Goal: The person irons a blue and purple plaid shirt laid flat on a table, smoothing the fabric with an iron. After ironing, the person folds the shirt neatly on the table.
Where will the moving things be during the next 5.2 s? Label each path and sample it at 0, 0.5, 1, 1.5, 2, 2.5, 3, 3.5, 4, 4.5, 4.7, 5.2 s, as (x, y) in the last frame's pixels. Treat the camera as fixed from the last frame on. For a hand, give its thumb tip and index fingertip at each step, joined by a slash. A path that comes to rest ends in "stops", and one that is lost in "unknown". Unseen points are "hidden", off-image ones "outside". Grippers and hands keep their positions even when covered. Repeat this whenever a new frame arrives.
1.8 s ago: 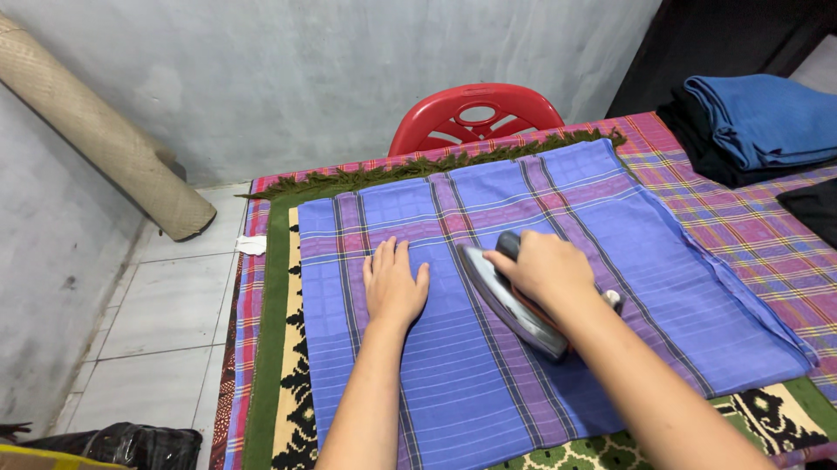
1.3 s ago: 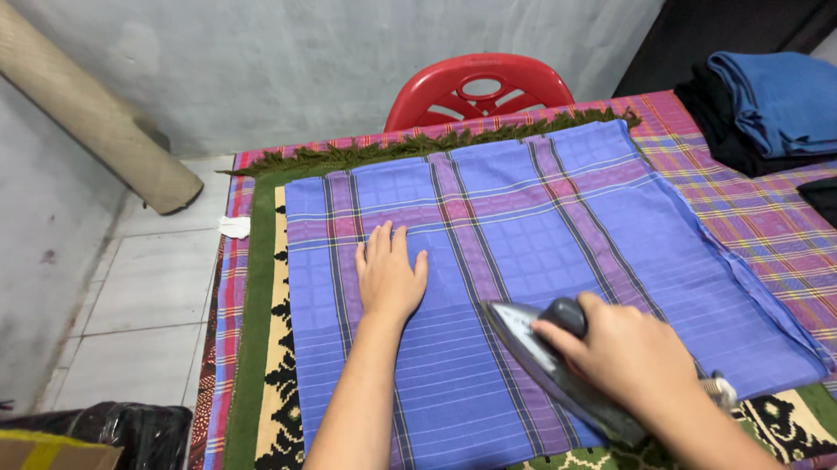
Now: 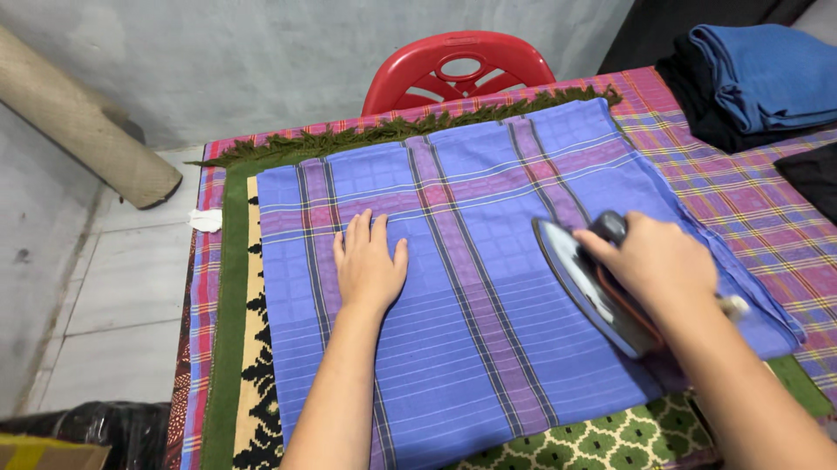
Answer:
gray clothes iron: (607, 285) (642, 339) (646, 301) (653, 306) (680, 307) (691, 316) (733, 329) (725, 293) (733, 331) (715, 292) (702, 337) (614, 283)
right hand: (575, 240)/(627, 244) (613, 295)/(670, 299) (619, 250)/(674, 257) (625, 259)/(676, 263) (657, 256)/(716, 261) (670, 266)/(729, 272) (717, 276)/(783, 292) (709, 241)/(768, 253) (720, 275)/(777, 289) (698, 238)/(757, 250) (679, 298)/(722, 300) (584, 242)/(633, 242)

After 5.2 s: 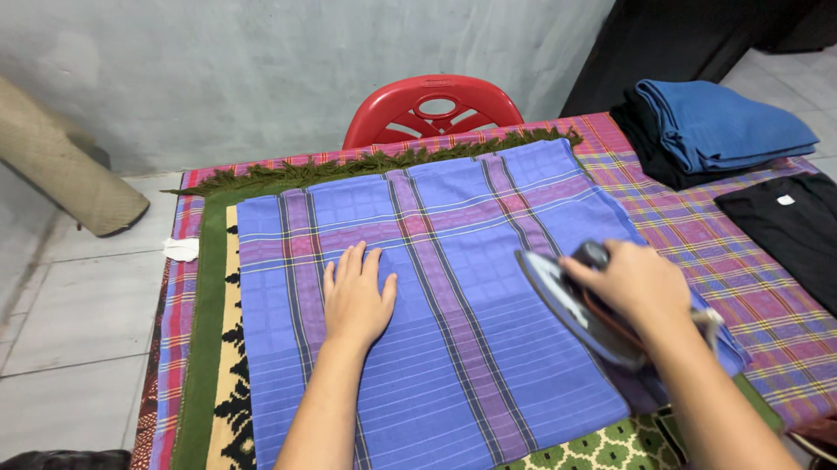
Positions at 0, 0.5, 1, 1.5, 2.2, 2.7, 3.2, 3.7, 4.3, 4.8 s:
gray clothes iron: (588, 305) (577, 306) (540, 308) (524, 297) (484, 271) (517, 317) (488, 250) (517, 289) (519, 240) (562, 292)
right hand: (561, 267)/(604, 266) (547, 268)/(584, 271) (507, 269)/(545, 269) (492, 262)/(532, 261) (453, 235)/(494, 233) (478, 281)/(524, 276) (457, 216)/(499, 216) (484, 252)/(527, 248) (494, 204)/(535, 206) (532, 252)/(577, 251)

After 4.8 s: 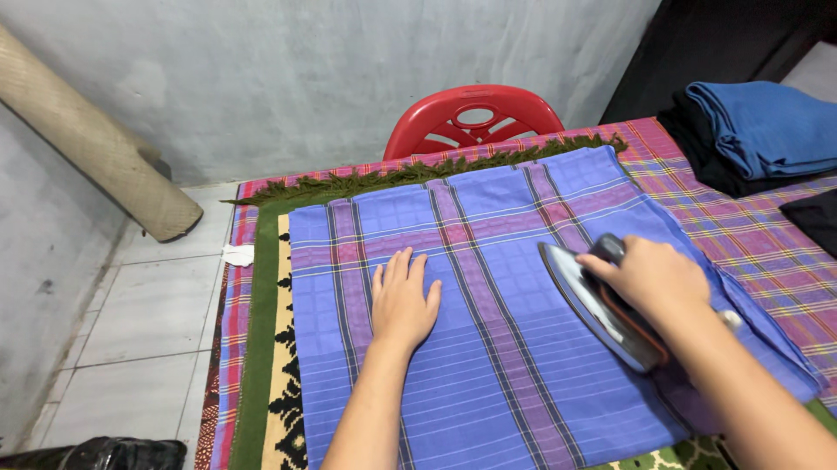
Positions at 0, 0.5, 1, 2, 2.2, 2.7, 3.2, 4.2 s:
gray clothes iron: (608, 303) (602, 261) (622, 283) (637, 257) (671, 303) (670, 266) (673, 273) (650, 275)
right hand: (577, 261)/(624, 261) (576, 222)/(625, 226) (596, 242)/(642, 242) (615, 216)/(666, 218) (645, 257)/(700, 261) (647, 226)/(704, 231) (652, 233)/(707, 238) (627, 231)/(677, 236)

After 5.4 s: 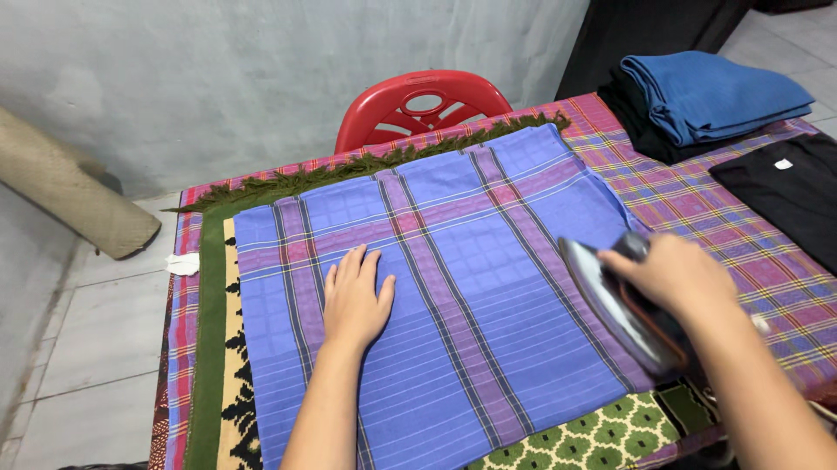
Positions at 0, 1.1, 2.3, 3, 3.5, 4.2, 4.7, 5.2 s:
gray clothes iron: (628, 303) (579, 288) (567, 326) (510, 268) (532, 335) (485, 281) (547, 375) (490, 378)
right hand: (600, 259)/(649, 262) (548, 249)/(593, 250) (531, 285)/(572, 286) (478, 232)/(521, 231) (497, 299)/(543, 299) (450, 250)/(495, 246) (511, 351)/(558, 344) (457, 391)/(492, 353)

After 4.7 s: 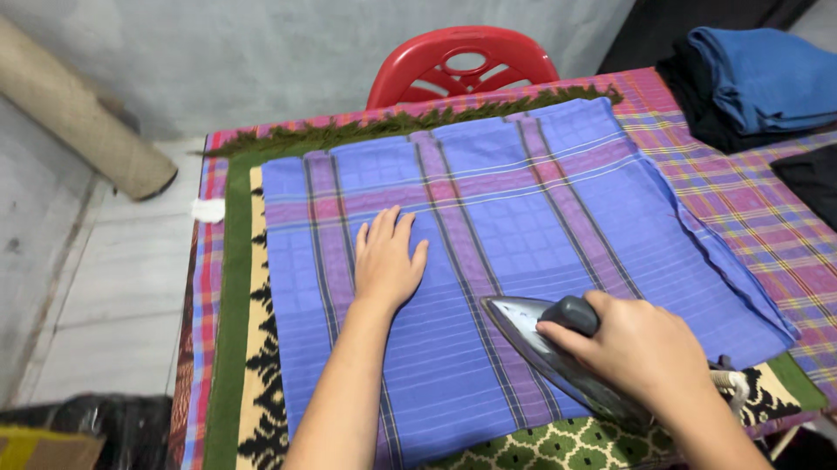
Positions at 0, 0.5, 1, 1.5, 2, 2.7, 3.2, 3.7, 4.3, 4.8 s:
gray clothes iron: (578, 354) (518, 351) (581, 359) (419, 413) (517, 380) (377, 418) (462, 379) (369, 352) (371, 353) (355, 347)
left hand: (424, 243)/(409, 214) (411, 243)/(399, 215) (343, 280)/(327, 251) (337, 276)/(325, 252) (335, 275)/(324, 251) (255, 236)/(262, 224) (262, 237)/(270, 233) (254, 240)/(264, 235) (257, 238)/(266, 235) (261, 239)/(269, 236)
right hand: (543, 326)/(591, 324) (483, 361)/(522, 327) (565, 380)/(592, 340) (389, 440)/(426, 388) (486, 402)/(520, 354) (329, 439)/(377, 391) (418, 386)/(460, 345) (322, 360)/(371, 325) (320, 360)/(373, 325) (303, 341)/(356, 307)

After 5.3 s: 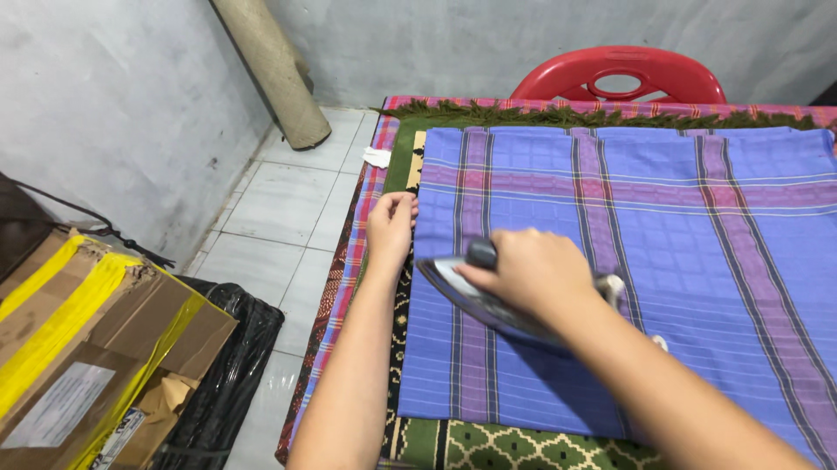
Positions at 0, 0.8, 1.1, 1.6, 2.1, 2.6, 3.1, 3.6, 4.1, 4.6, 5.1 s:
gray clothes iron: (497, 295) (470, 232) (480, 247) (496, 261) (529, 276) (551, 270) (541, 272) (470, 199) (477, 211) (472, 177) (512, 223)
left hand: (407, 198)/(413, 197) (401, 199)/(405, 199) (406, 204)/(409, 202) (424, 216)/(423, 204) (437, 233)/(425, 206) (442, 235)/(426, 207) (423, 216)/(414, 195) (418, 200)/(406, 177) (427, 205)/(412, 179) (432, 209)/(418, 187) (431, 211)/(421, 189)
right hand: (460, 272)/(505, 262) (428, 198)/(469, 194) (437, 218)/(479, 212) (457, 224)/(503, 219) (489, 245)/(535, 240) (517, 233)/(562, 231) (501, 245)/(540, 240) (430, 170)/(470, 166) (439, 181)/(482, 176) (438, 145)/(476, 141) (474, 192)/(516, 187)

